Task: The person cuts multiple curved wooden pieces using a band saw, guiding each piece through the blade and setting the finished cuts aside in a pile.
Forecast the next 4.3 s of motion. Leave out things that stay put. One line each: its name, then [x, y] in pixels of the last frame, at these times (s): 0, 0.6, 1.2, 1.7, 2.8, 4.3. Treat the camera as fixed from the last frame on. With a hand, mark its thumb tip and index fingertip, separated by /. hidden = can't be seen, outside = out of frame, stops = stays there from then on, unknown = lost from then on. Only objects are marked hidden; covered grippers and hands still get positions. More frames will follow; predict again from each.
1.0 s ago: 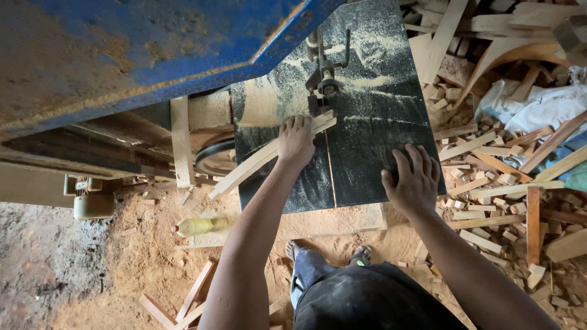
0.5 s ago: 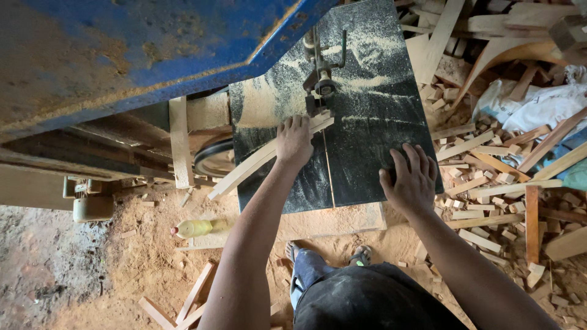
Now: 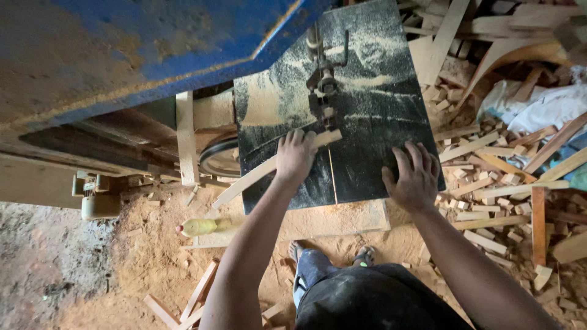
curved wooden strip: [273, 163] [284, 211] [318, 216] [390, 171] [382, 109] [381, 106]
left hand: [313, 151]/[309, 137] [313, 217]/[315, 201] [324, 227]/[314, 205] [333, 179]/[315, 174] [317, 138]/[309, 130] [314, 132]/[308, 126]
right hand: [386, 168]/[396, 147] [383, 166]/[392, 145] [373, 181]/[382, 159] [383, 172]/[367, 159] [372, 121]/[360, 112] [365, 122]/[358, 107]

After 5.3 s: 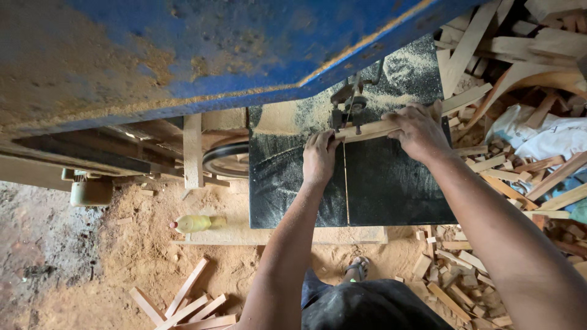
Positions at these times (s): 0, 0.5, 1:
curved wooden strip: [413, 120] [413, 123] [422, 208]
left hand: [337, 140]/[331, 131] [338, 144]/[330, 135] [349, 233]/[341, 225]
right hand: [389, 134]/[385, 118] [393, 133]/[386, 118] [412, 220]/[401, 211]

